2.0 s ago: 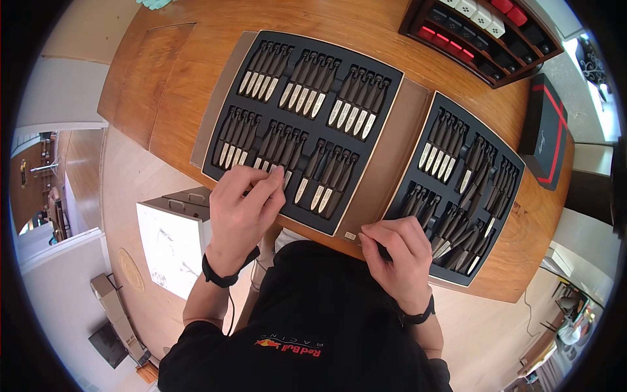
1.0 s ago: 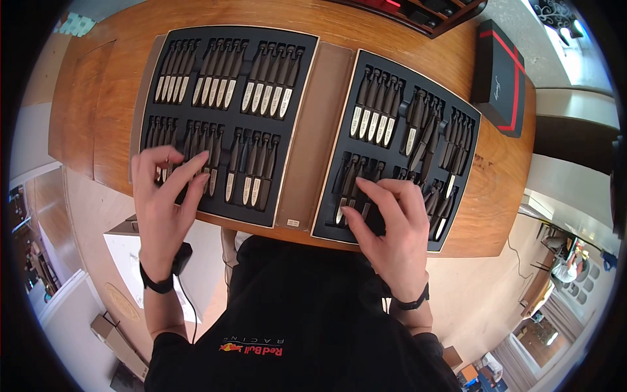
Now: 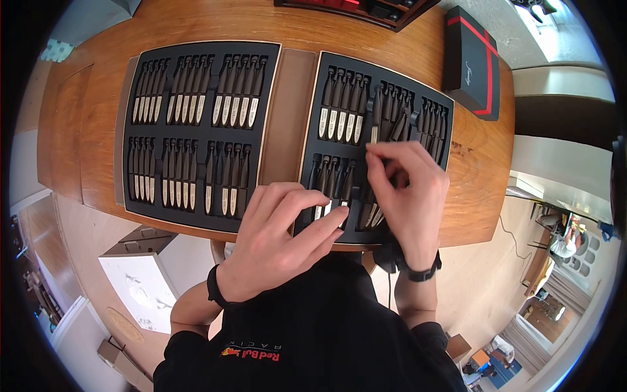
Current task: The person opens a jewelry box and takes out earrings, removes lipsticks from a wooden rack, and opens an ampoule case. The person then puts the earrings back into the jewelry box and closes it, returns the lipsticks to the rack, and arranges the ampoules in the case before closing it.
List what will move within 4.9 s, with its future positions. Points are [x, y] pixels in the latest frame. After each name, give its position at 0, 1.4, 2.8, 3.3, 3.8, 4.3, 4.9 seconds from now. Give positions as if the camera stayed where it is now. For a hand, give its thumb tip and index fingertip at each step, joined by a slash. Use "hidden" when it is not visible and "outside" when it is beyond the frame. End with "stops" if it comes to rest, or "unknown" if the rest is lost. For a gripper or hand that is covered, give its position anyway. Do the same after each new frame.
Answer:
dark brown ampoule with gold label: [400, 125] [390, 145] [344, 187] [341, 184] stops
dark brown ampoule with gold label: [368, 201] [368, 201] [368, 201] [368, 201] [368, 201] [368, 201] [372, 185]
left hand: [325, 231]/[341, 212] [297, 212]/[312, 184] [313, 221]/[329, 202] [322, 223]/[337, 200] [324, 220]/[336, 198] [319, 218]/[337, 192] [336, 223]/[353, 202]
right hand: [373, 162]/[373, 151] [381, 169]/[396, 136] [343, 231]/[343, 213] [337, 234]/[349, 216] [344, 229]/[352, 219] [373, 213]/[381, 186] [360, 222]/[367, 192]

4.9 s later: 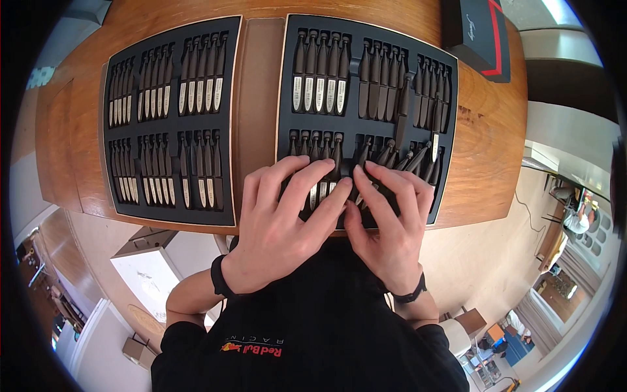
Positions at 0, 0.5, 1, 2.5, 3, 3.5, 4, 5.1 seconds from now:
dark brown ampoule with gold label: [403, 113] [403, 113] [403, 113] [359, 153] [365, 171] [363, 169] [367, 169] hidden
dark brown ampoule with gold label: [362, 162] [355, 167] [357, 174] stops
dark brown ampoule with gold label: [383, 159] [383, 159] [383, 159] [383, 159] [383, 159] [389, 175] [400, 179] [401, 153]
left hand: [326, 207]/[342, 182] [324, 206]/[339, 183] [342, 202]/[350, 189] [338, 187]/[351, 176] [334, 213]/[359, 197] [326, 202]/[351, 188] [350, 222]/[368, 200] [365, 189]/[370, 169]
right hand: [355, 204]/[358, 170] [362, 201]/[361, 184] [424, 138]/[429, 115] [395, 152]/[395, 125] [395, 166]/[396, 148] [395, 163]/[401, 142] [407, 165]/[402, 156] [410, 139]/[407, 129]

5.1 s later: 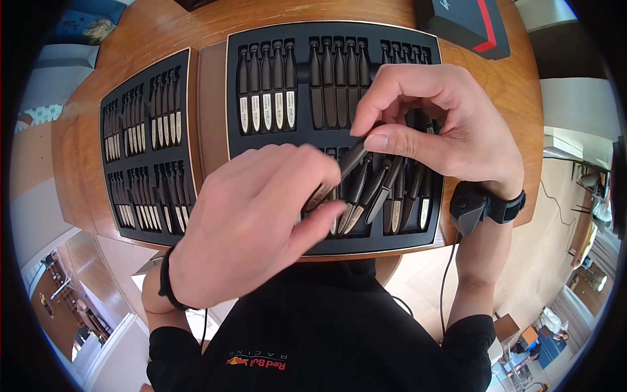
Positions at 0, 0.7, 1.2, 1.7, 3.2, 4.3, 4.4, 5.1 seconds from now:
dark brown ampoule with gold label: [343, 168] [304, 116] [328, 141] [310, 125] hidden [166, 203] stops
dark brown ampoule with gold label: [355, 196] [355, 196] [355, 196] [355, 196] [355, 196] [360, 177] [363, 171] [343, 177]
left hand: [325, 213]/[318, 190] [277, 172]/[252, 148] [290, 193]/[283, 183] [289, 202]/[263, 199] [172, 224]/[165, 196] [345, 207]/[339, 200] [348, 202]/[338, 199] [338, 209]/[315, 225]
right hand: [368, 147]/[362, 134] [369, 66]/[381, 62] [386, 54]/[398, 57] [394, 55]/[403, 56] [380, 63]/[384, 61] [367, 112]/[377, 93] stops

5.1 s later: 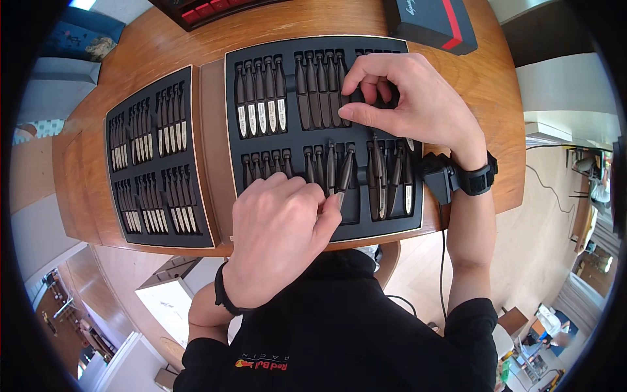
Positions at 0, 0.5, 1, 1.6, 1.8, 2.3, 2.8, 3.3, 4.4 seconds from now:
dark brown ampoule with gold label: [331, 171] [332, 163] [332, 178] [326, 189] stops
dark brown ampoule with gold label: [346, 174] [344, 183] [348, 195] [348, 195] [348, 195] [350, 189] [352, 183] stops
dark brown ampoule with gold label: [379, 174] [379, 174] [379, 174] [379, 174] [379, 174] [379, 174] [379, 174] [379, 174] [398, 177]
left hand: [329, 200]/[309, 215] [325, 209]/[335, 175] [327, 208]/[334, 175] [278, 101]/[275, 96] [271, 113]/[268, 105] [282, 166]/[279, 139] [285, 183]/[283, 147] stops
right hand: [347, 112]/[356, 94] [348, 111]/[357, 94] [349, 113]/[354, 95] [338, 184]/[334, 155] [327, 214]/[314, 183] [333, 219]/[316, 181] [362, 189]/[352, 156] [363, 205]/[356, 165] [399, 201]/[405, 158]

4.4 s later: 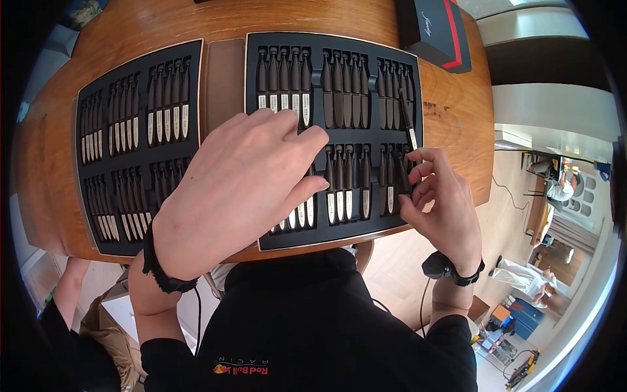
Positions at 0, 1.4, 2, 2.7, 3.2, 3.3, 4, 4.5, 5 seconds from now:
dark brown ampoule with gold label: [404, 176] [356, 182] stops
dark brown ampoule with gold label: [409, 120] [409, 120] [409, 120] [404, 117] [414, 169] [420, 167] [412, 170] [404, 154] [417, 172]
right hand: [402, 197]/[411, 160] [365, 205]/[365, 165] [391, 185]/[392, 153] [411, 136]/[413, 119] [414, 186]/[417, 165] [412, 182]/[420, 168] [409, 174]/[421, 168] [403, 174]/[414, 166] [412, 177]/[426, 175]

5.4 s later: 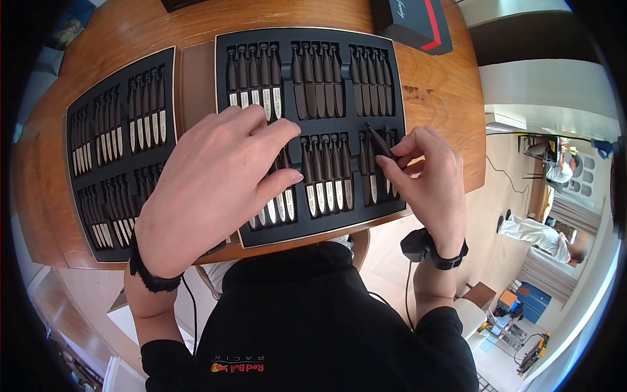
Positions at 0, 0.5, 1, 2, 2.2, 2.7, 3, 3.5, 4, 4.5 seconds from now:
dark brown ampoule with gold label: [381, 143] [389, 150] [389, 156] [392, 156] [392, 160] [394, 156] [388, 155] [387, 158] [384, 160] [386, 166]
right hand: [385, 158]/[401, 155] [389, 167]/[402, 169] [382, 174]/[394, 156] [384, 174]/[392, 141] [385, 173]/[393, 146] [391, 170]/[401, 154] [390, 170]/[398, 158] [389, 170]/[394, 154] [391, 167]/[393, 149] [390, 172]/[390, 150]

